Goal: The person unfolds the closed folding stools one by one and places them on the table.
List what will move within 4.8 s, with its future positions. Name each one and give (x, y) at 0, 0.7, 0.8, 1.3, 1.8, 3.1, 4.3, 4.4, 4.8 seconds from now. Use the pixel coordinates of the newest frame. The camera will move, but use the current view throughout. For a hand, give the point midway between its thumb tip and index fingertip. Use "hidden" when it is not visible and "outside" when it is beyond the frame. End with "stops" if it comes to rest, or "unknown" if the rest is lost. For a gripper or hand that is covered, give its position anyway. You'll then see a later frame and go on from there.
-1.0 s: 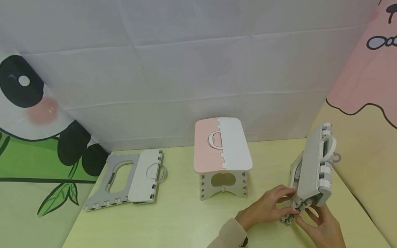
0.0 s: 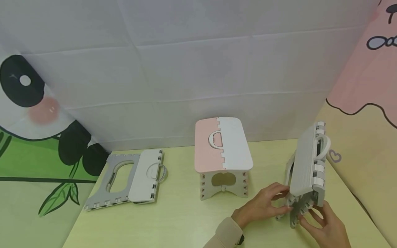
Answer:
large grey and white folding stool: (307, 172) (307, 173) (307, 173) (309, 174) (310, 176) (311, 179) stops
left hand: (285, 199) (282, 197) (281, 197) (279, 197) (278, 196) (274, 195) (271, 194) stops
right hand: (297, 206) (301, 210) (302, 211) (305, 213) (310, 214) (317, 215) unknown

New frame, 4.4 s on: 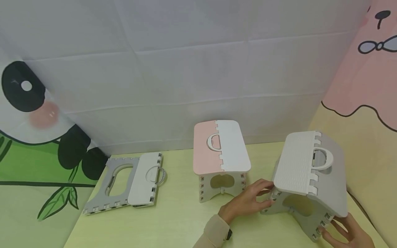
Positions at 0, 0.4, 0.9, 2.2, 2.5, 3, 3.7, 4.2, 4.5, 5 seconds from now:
left hand: (269, 195) (269, 194) (267, 191) (273, 183) (278, 184) (283, 185) stops
right hand: (316, 217) (314, 215) (316, 217) (348, 204) (344, 200) (331, 196) (319, 197) (321, 201) stops

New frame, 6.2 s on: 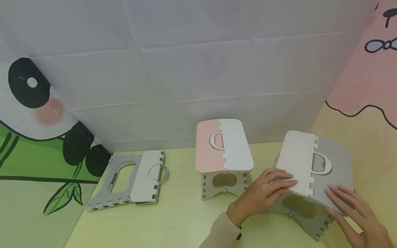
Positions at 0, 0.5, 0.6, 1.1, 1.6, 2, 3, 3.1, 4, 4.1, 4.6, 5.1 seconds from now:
large grey and white folding stool: (311, 179) (309, 175) (309, 174) (306, 170) (304, 166) (303, 164) (299, 157) stops
left hand: (286, 187) (285, 182) (285, 181) (284, 177) (284, 173) (284, 171) (284, 163) (284, 163) (283, 165) (282, 166) (281, 172) (278, 179)
right hand: (322, 202) (321, 197) (320, 196) (319, 189) (318, 185) (317, 182) (316, 171) (315, 171) (314, 174) (313, 174) (311, 181) (302, 190)

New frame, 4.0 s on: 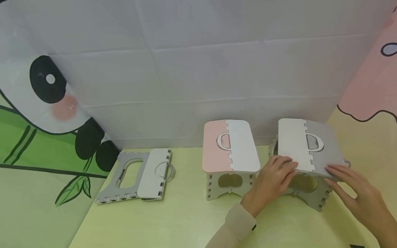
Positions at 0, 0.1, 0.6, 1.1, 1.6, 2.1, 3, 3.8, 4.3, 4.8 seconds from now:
left hand: (290, 168) (289, 169) (288, 174) (284, 181) (275, 188) (265, 192) (250, 196) (236, 196) (227, 196) (220, 198)
right hand: (322, 178) (321, 178) (319, 185) (309, 194) (294, 197) (284, 202) (267, 203) (255, 203) (249, 203) (241, 203)

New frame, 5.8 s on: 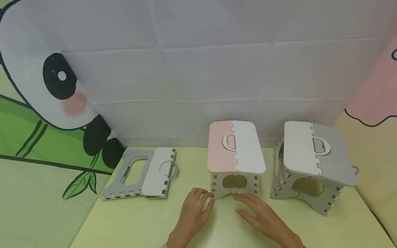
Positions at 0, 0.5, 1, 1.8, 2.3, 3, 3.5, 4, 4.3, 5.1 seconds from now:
left hand: (208, 197) (201, 197) (193, 197) (181, 195) (174, 194) (165, 192) (160, 191) (154, 190) (152, 189) (144, 189)
right hand: (229, 204) (221, 205) (212, 205) (202, 204) (198, 204) (192, 203) (188, 201) (185, 199) (183, 198) (177, 194)

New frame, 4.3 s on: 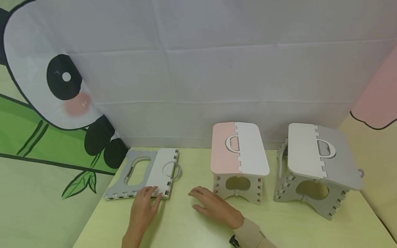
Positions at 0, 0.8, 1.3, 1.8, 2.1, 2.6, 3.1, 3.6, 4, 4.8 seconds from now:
left hand: (154, 190) (146, 190) (144, 189) (140, 189) (139, 189) (136, 188) stops
right hand: (185, 199) (179, 196) (176, 192) (173, 188) (172, 185) (172, 185) (172, 184) (171, 184) (171, 184) (170, 181)

